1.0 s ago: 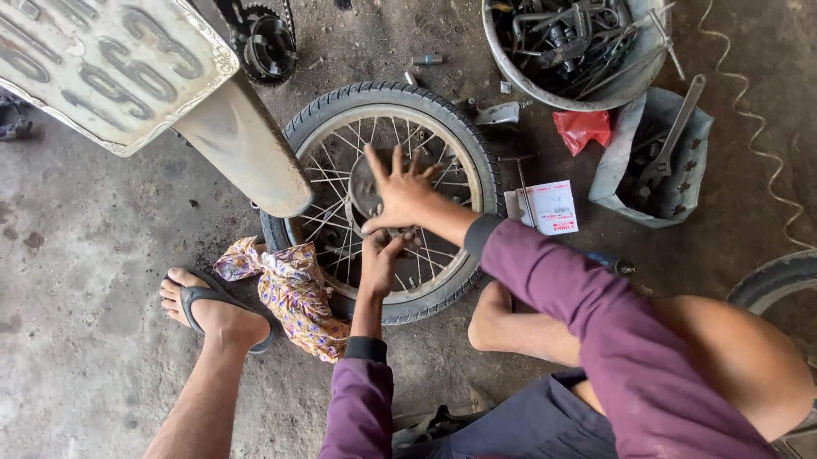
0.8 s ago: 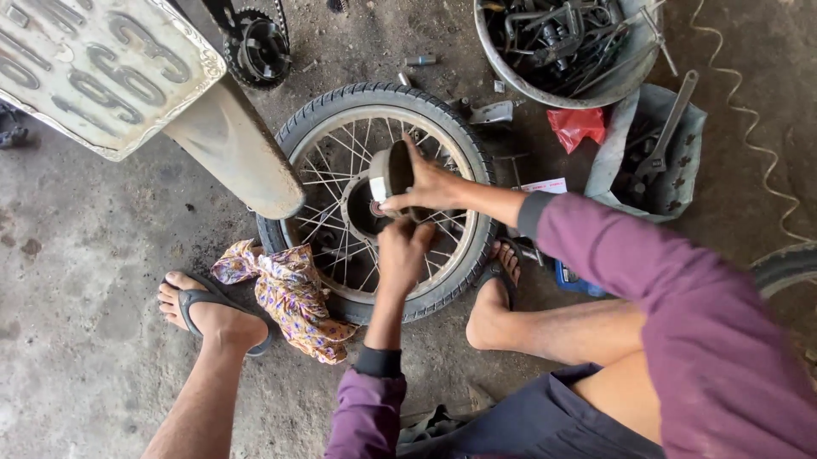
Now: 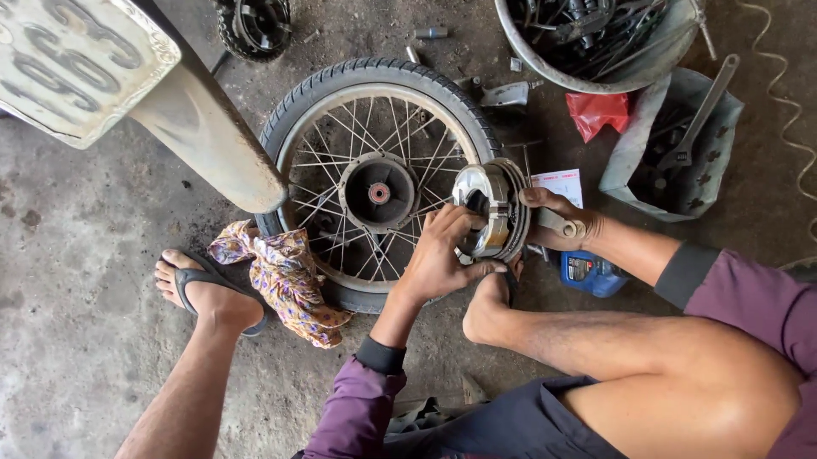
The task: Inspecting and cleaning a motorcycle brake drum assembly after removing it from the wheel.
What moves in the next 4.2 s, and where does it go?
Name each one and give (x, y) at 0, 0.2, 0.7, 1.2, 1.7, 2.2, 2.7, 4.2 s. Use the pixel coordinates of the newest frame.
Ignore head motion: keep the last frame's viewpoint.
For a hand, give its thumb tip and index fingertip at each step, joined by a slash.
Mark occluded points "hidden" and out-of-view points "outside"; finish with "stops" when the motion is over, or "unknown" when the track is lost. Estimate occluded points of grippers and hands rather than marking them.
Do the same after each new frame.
round metal brake backing plate: (508, 210) (505, 220) (503, 226) (498, 228) (514, 241) (470, 252) (468, 215) (501, 186)
pair of silver brake shoes: (480, 208) (481, 222) (484, 227) (478, 228) (486, 236) (439, 225) (410, 227) (240, 240)
left hand: (502, 273)/(482, 231) (513, 281)/(483, 246) (504, 287)/(478, 258) (493, 287)/(472, 260) (490, 272)/(480, 256) (448, 236)/(438, 217) (410, 249)/(408, 215) (404, 195)/(403, 185)
right hand: (521, 199)/(476, 201) (523, 203)/(497, 211) (515, 211)/(494, 220) (513, 209)/(490, 226) (527, 219)/(508, 239) (475, 223)/(455, 245) (484, 183)/(453, 207) (560, 135)/(472, 172)

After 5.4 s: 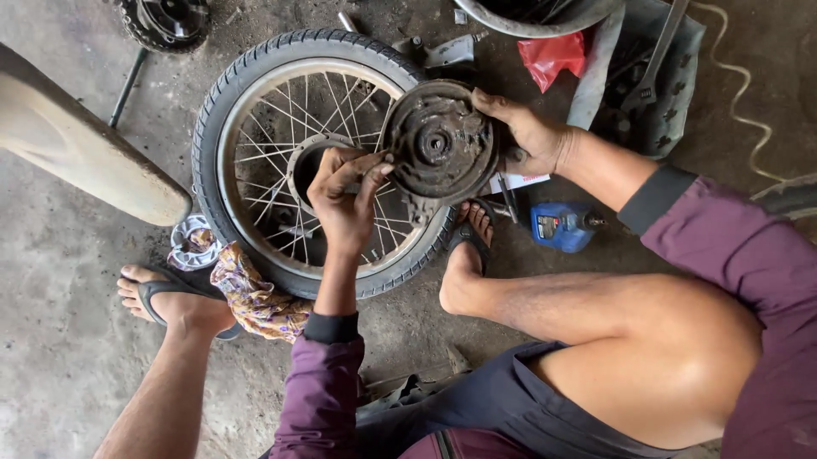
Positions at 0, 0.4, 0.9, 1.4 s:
round metal brake backing plate: (438, 143) (447, 171) (418, 166) (433, 188)
floral patterned rag: (255, 296) (255, 296) (284, 316) (249, 354)
left hand: (387, 164)/(384, 160) (299, 198)/(299, 206) (254, 290)/(250, 295) (248, 306)/(246, 322)
right hand: (474, 90)/(451, 110) (462, 150)/(466, 162) (433, 148)/(438, 165) (435, 156)/(433, 151)

